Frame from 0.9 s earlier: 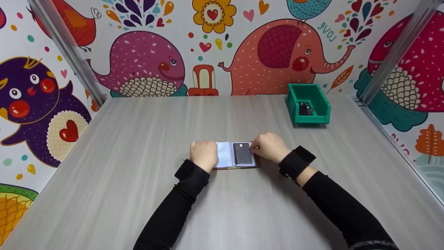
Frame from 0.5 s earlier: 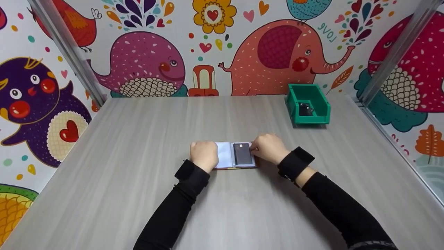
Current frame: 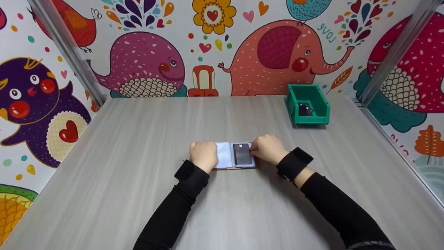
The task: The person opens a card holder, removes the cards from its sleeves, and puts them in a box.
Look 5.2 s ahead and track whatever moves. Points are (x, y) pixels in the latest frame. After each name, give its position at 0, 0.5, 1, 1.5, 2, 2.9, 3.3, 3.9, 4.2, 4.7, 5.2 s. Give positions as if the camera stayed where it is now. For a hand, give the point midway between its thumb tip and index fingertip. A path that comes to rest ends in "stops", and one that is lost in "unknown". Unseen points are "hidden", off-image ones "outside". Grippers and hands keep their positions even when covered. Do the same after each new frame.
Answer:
black chip card: (242, 154) (242, 154) (242, 154) (242, 154) (242, 154) (242, 154) (242, 154) (239, 154) (236, 154) (230, 153) (226, 150)
left hand: (212, 158) (211, 158) (220, 155) (230, 157) (231, 159) (233, 157) (232, 157) (229, 157) (226, 158) (221, 157) (216, 156)

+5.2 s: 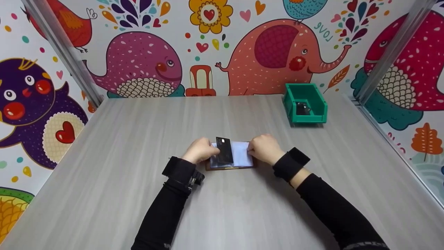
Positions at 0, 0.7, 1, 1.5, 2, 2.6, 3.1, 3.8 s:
black chip card: (224, 150) (227, 144) (231, 141) (234, 139) (236, 142) (238, 142) (266, 118) (297, 108)
left hand: (213, 156) (215, 152) (217, 149) (222, 149) (225, 152) (227, 151) (215, 153) (210, 157)
right hand: (249, 155) (249, 151) (246, 148) (245, 153) (245, 157) (249, 156) (275, 134) (308, 115)

